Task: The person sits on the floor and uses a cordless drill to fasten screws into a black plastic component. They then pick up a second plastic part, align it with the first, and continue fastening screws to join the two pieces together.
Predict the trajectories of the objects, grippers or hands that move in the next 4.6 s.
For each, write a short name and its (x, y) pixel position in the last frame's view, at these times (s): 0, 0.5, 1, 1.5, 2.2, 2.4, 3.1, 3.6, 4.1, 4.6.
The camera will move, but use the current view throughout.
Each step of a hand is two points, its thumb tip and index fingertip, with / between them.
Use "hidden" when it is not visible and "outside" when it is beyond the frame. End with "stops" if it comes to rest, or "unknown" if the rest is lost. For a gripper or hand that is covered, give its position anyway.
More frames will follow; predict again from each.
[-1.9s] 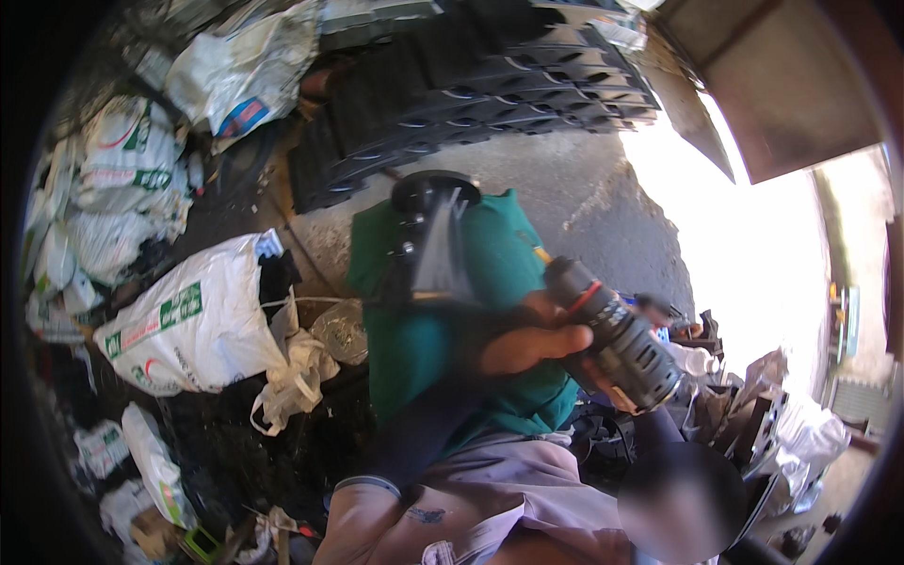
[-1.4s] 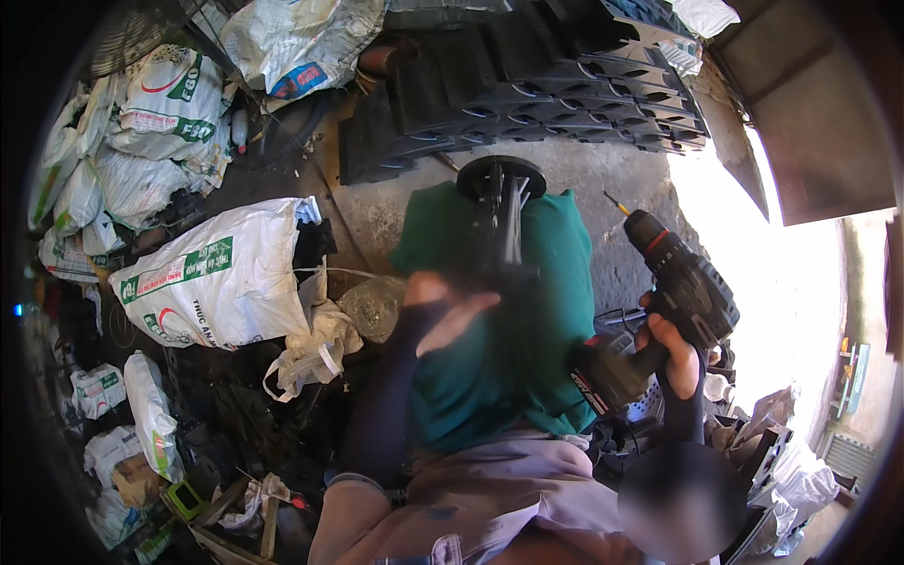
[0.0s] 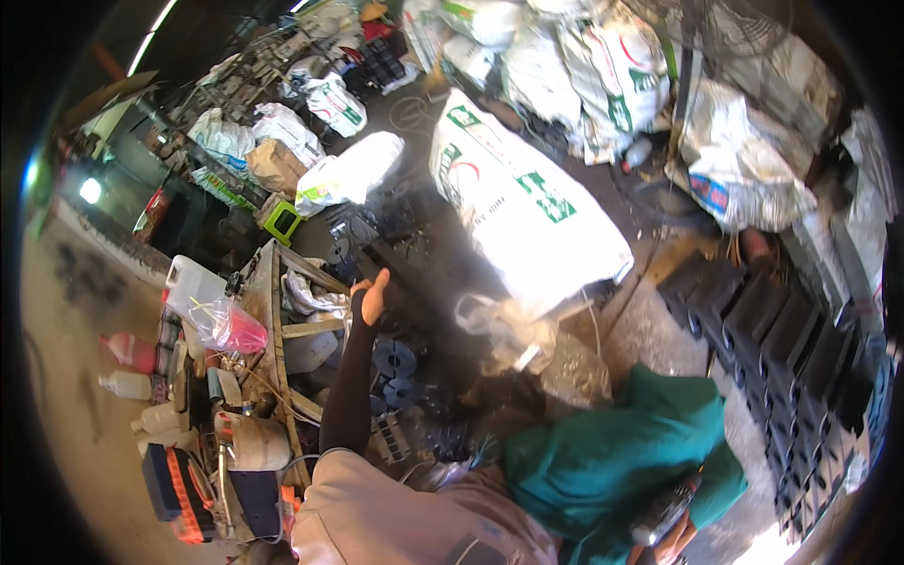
cordless drill: (667, 511) (668, 500) (639, 504) stops
left hand: (385, 273)/(383, 290) (402, 290)/(385, 292) (400, 283)/(381, 289) (392, 284)/(378, 292) (383, 260)/(370, 281) (380, 256)/(369, 276) (377, 256)/(373, 270) (384, 276)/(372, 285) (381, 277)/(367, 284) (414, 287)/(401, 282)
right hand: (651, 520)/(695, 504) (660, 518)/(681, 504) (763, 308)/(813, 194) (837, 220)/(778, 5) (679, 513)/(695, 493) (681, 510)/(695, 493) (676, 514)/(692, 496) (681, 507)/(695, 489) (682, 504)/(695, 487) (688, 499)/(700, 484)

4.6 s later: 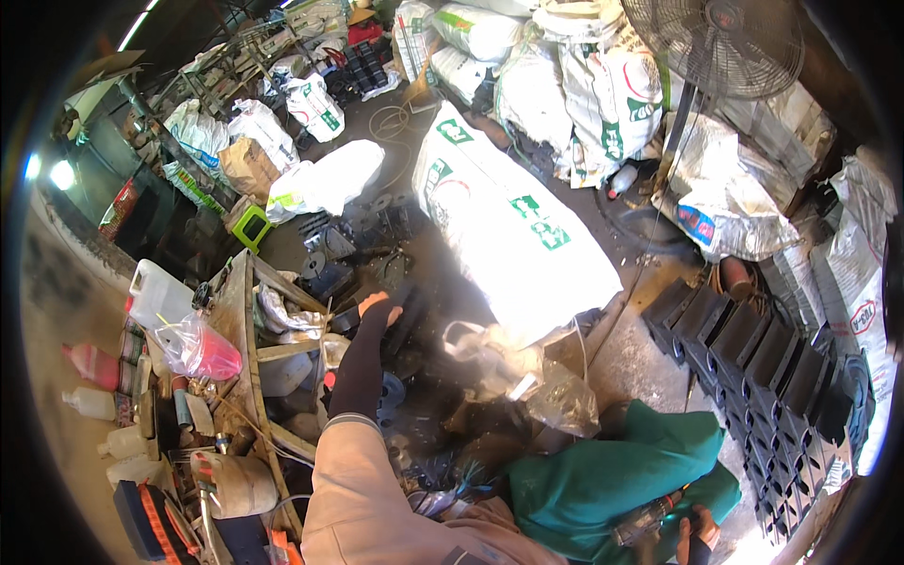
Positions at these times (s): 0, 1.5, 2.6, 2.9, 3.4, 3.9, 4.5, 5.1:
left hand: (398, 310)/(384, 304) (378, 322)/(361, 315) (682, 426)/(679, 431) (688, 453)/(679, 450) (683, 454)/(677, 451) (685, 454)/(674, 452) (654, 421)/(647, 427) (550, 389)/(559, 373)
right hand: (689, 514)/(699, 501) (684, 521)/(694, 508) (716, 416)/(716, 413) (715, 416)/(713, 417) stops

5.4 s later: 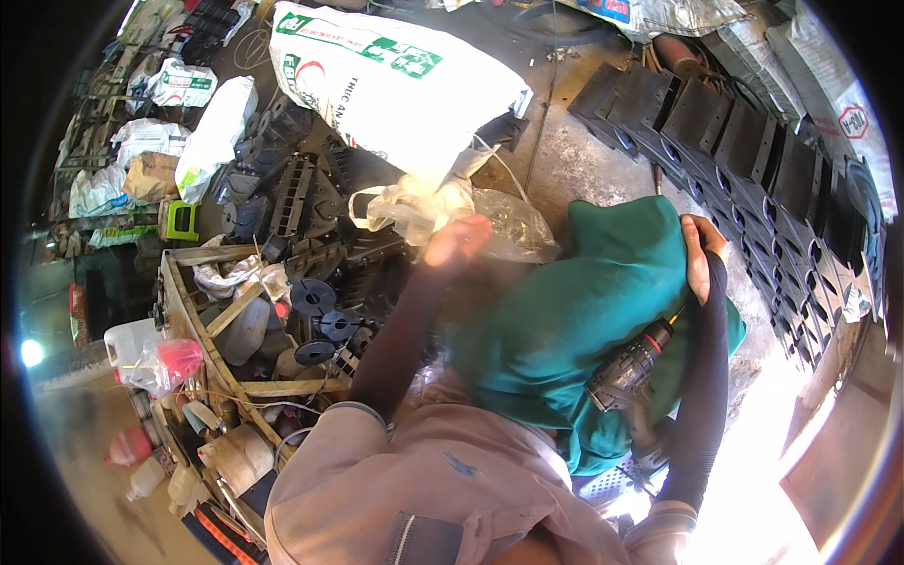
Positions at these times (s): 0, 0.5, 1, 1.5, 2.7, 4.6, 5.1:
clear plastic bag: (511, 227) (513, 229) (507, 226) (479, 226) (475, 225) (485, 231) (497, 229)
left hand: (469, 231)/(479, 218) (506, 223)/(503, 218) (519, 263)/(516, 257) (480, 262)/(473, 262) (499, 221)/(497, 228) (487, 252)/(484, 256) (497, 182)/(494, 179)

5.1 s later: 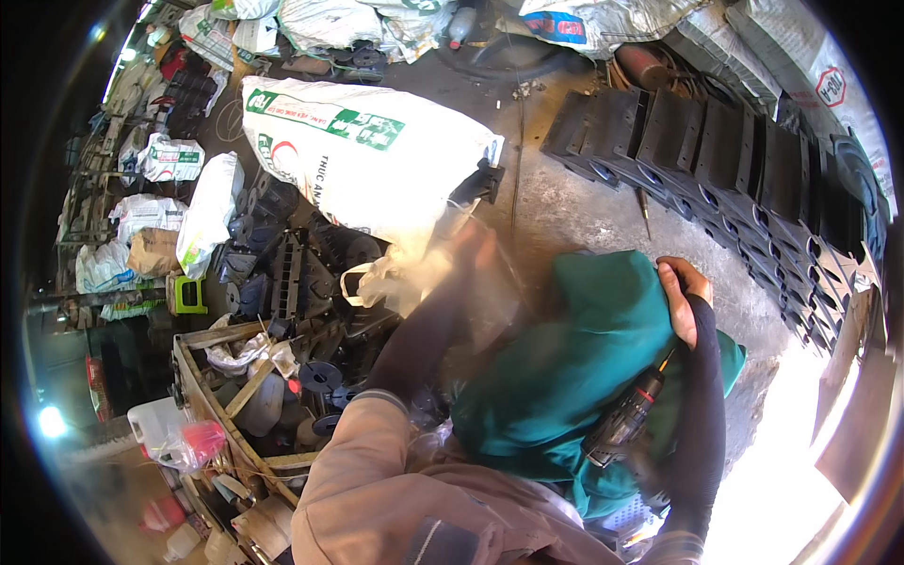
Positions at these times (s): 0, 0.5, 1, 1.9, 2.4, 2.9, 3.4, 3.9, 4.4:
ribbed black plastic half-shell: hidden (482, 182) (484, 181) (478, 181) (481, 182) (486, 194) (487, 195) (511, 220) (604, 184)
left hand: (483, 236)/(480, 234) (467, 191)/(460, 183) (492, 195)/(473, 180) (490, 202)/(469, 179) (492, 192)/(474, 183) (498, 229)/(485, 214) (497, 223)/(486, 221) (511, 252)/(500, 242) (602, 248)/(597, 245)
right hand: (665, 266)/(662, 264) (665, 280)/(664, 273) (654, 274)/(658, 266) (653, 279)/(659, 269) (651, 277)/(657, 268) (649, 278)/(654, 268) (653, 281)/(659, 272) (657, 279)/(659, 267) (681, 226)/(667, 221)

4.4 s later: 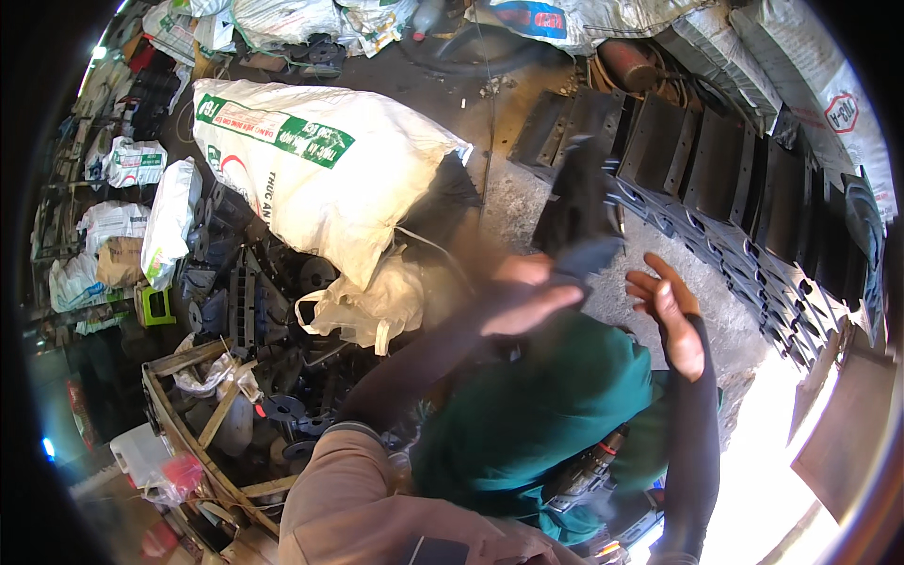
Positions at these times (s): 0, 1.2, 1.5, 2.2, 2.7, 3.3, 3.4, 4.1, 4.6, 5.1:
ribbed black plastic half-shell: (579, 219) (705, 256) (748, 277) (757, 433) (722, 467) (689, 445) (691, 441) (790, 372) (709, 389) (721, 377)
ribbed black plastic half-shell: hidden (451, 235) (473, 292) (566, 404) (583, 373) (593, 376) (583, 360) (651, 388) (641, 410) (659, 401)
left hand: (572, 297)/(566, 288) (446, 238)/(455, 246) (403, 287)/(425, 300) (595, 367)/(592, 352) (642, 368)/(640, 352) (573, 433)/(548, 375) (552, 442)/(534, 388) (599, 392)/(607, 350) (641, 373)/(654, 374) (653, 378)/(667, 347)
right hand: (667, 283)/(649, 264) (729, 314)/(719, 304) (740, 365)/(762, 342) (745, 483)/(766, 453) (709, 495)/(723, 509) (691, 476)/(703, 484) (693, 475)/(705, 482) (779, 430)/(786, 404) (724, 425)/(727, 392) (701, 428)/(721, 406)

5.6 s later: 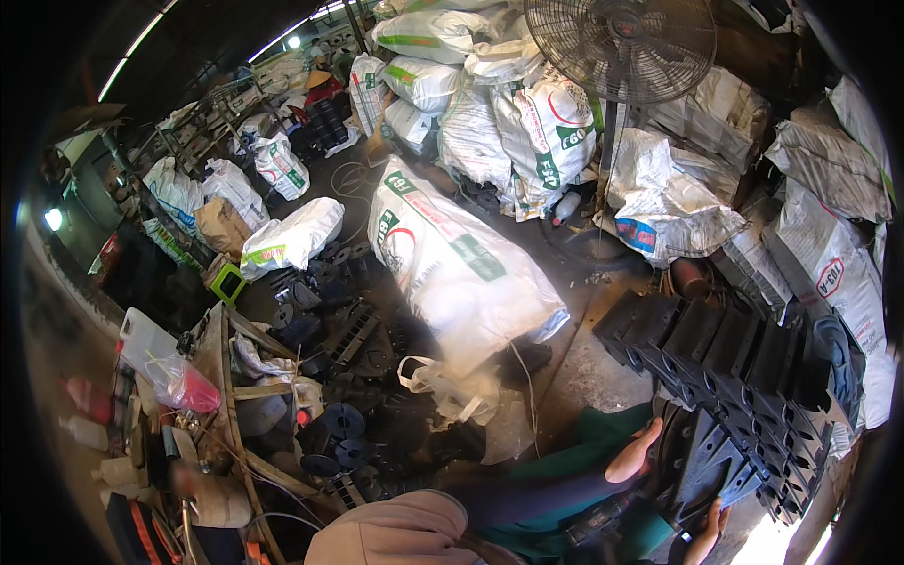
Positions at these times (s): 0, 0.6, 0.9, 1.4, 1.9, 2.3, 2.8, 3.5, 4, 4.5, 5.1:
ribbed black plastic half-shell: (712, 470) (706, 468) (703, 465) (683, 467) (684, 464) (680, 471) (678, 470) (686, 466) (707, 453) (735, 473) (743, 474)
ribbed black plastic half-shell: (674, 449) (678, 436) (680, 428) (697, 423) (705, 422) (700, 428) (697, 428) (674, 436) (678, 426) (730, 446) (739, 445)
left hand: (659, 418)/(670, 428) (687, 424)/(684, 433) (692, 426)/(685, 448) (678, 445)/(686, 449) (680, 450)/(687, 449) (675, 463)/(684, 451) (678, 465)/(686, 450) (685, 462)/(687, 438) (689, 451)/(691, 423) (687, 493)/(696, 460) (697, 496)/(710, 456)
right hand: (713, 497)/(721, 485) (712, 494)/(725, 486) (711, 492)/(726, 486) (718, 458)/(739, 438) (720, 451)/(734, 448) (718, 460)/(732, 456) (715, 459)/(729, 454) (724, 457)/(733, 455) (748, 452)/(763, 444) (734, 439)/(735, 425) (727, 438)/(725, 426)

